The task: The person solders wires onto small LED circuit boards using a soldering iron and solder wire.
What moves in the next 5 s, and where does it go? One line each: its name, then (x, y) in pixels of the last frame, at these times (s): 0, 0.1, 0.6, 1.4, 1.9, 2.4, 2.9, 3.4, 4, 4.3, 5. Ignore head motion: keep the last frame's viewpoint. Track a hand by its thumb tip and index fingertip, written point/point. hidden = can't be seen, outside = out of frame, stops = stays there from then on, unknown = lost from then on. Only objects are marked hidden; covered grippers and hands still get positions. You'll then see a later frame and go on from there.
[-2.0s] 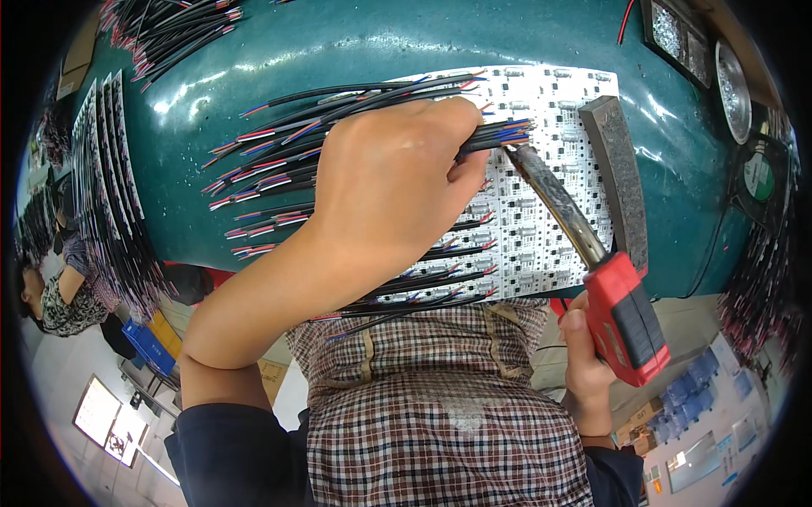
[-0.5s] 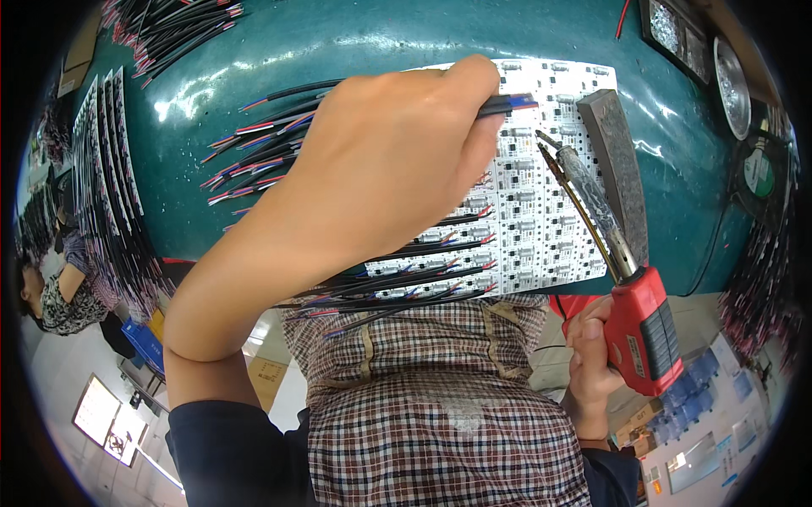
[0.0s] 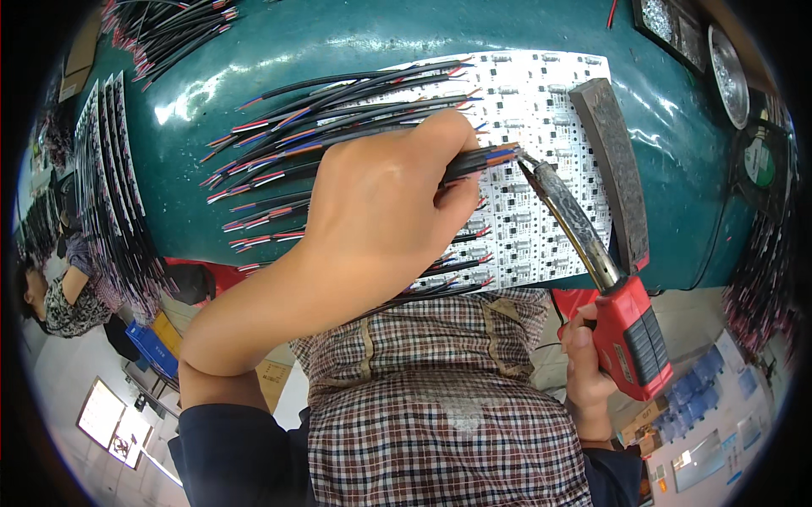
red soldering gun: (615, 292) (610, 289) (596, 281) (597, 281) (610, 295) (618, 293) (603, 299) (581, 292) (589, 298) (583, 289) (587, 295)
bunch of black wires with colored tips: (462, 164) (461, 157) (471, 160) (470, 146) (473, 148) (470, 126) (454, 191) (458, 191) (463, 192) (466, 191) (464, 185)
left hand: (464, 172)/(456, 157) (468, 171)/(453, 158) (469, 166)/(455, 157) (472, 159)/(461, 139) (470, 164)/(454, 147) (468, 135)/(457, 119) (458, 190)/(453, 177) (460, 190)/(450, 179) (455, 191)/(448, 182) (457, 191)/(451, 180) (466, 188)/(454, 177)
right hand: (575, 330)/(579, 315) (571, 329)/(578, 308) (552, 329)/(563, 311) (558, 326)/(565, 313) (558, 335)/(565, 321) (575, 327)/(575, 324) (557, 341)/(567, 323) (545, 335)/(553, 320) (548, 337)/(559, 322) (546, 331)/(555, 316) (547, 338)/(559, 320)

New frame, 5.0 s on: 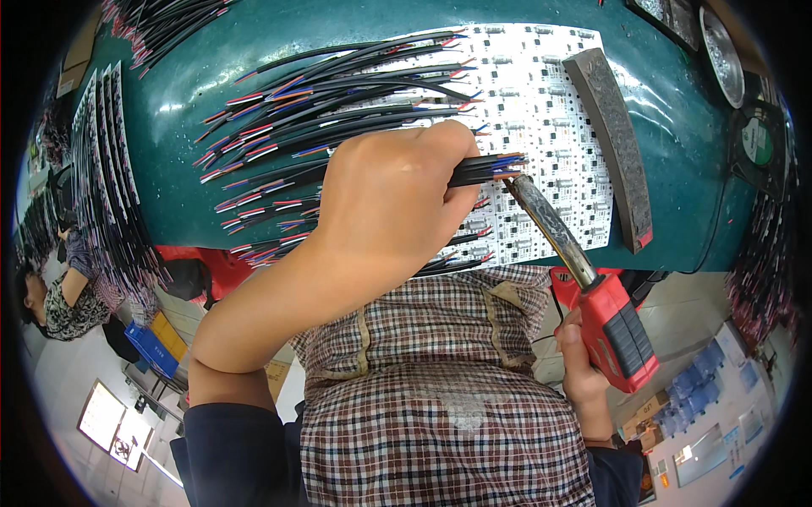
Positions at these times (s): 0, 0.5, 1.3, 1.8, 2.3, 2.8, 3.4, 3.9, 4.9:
red soldering gun: (594, 288) (606, 293) (617, 302) (587, 302) (581, 295) (588, 302) (597, 308) (602, 303) (574, 312)
bunch of black wires with colored tips: (467, 171) (470, 169) (457, 188) (456, 200) (460, 197) (463, 188) (470, 188) (466, 171) (463, 225)
left hand: (469, 175)/(456, 162) (470, 174)/(453, 165) (461, 171)/(471, 144) (472, 197)/(464, 184) (474, 195)/(465, 185) (471, 190)/(459, 183) (467, 189)/(459, 183) (476, 170)/(469, 149) (472, 215)/(461, 214)
right hand: (553, 332)/(565, 314) (558, 335)/(568, 316) (569, 339)/(572, 326) (548, 341)/(559, 320) (546, 338)/(556, 318) (549, 341)/(559, 323) (553, 343)/(562, 326) (557, 340)/(563, 327) (544, 348)/(551, 334)

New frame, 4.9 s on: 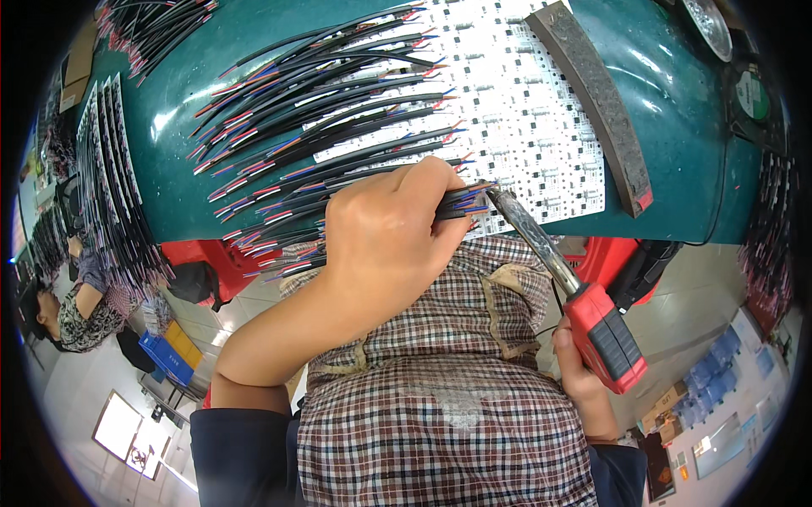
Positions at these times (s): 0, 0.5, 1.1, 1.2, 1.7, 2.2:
red soldering gun: (579, 295) (585, 303) (586, 303) (599, 306) (608, 301) (589, 317)
bunch of black wires with colored tips: (450, 204) (456, 203) (457, 192) (458, 192) (436, 166) (451, 230)
left hand: (460, 194)/(447, 193) (461, 194)/(448, 193) (456, 192)/(447, 192) (455, 192)/(446, 193) (445, 159)/(435, 153) (464, 217)/(453, 208)
right hand: (549, 334)/(556, 319) (551, 339)/(559, 325) (552, 338)/(560, 324) (556, 339)/(564, 326) (563, 337)/(569, 323) (554, 350)/(561, 334)

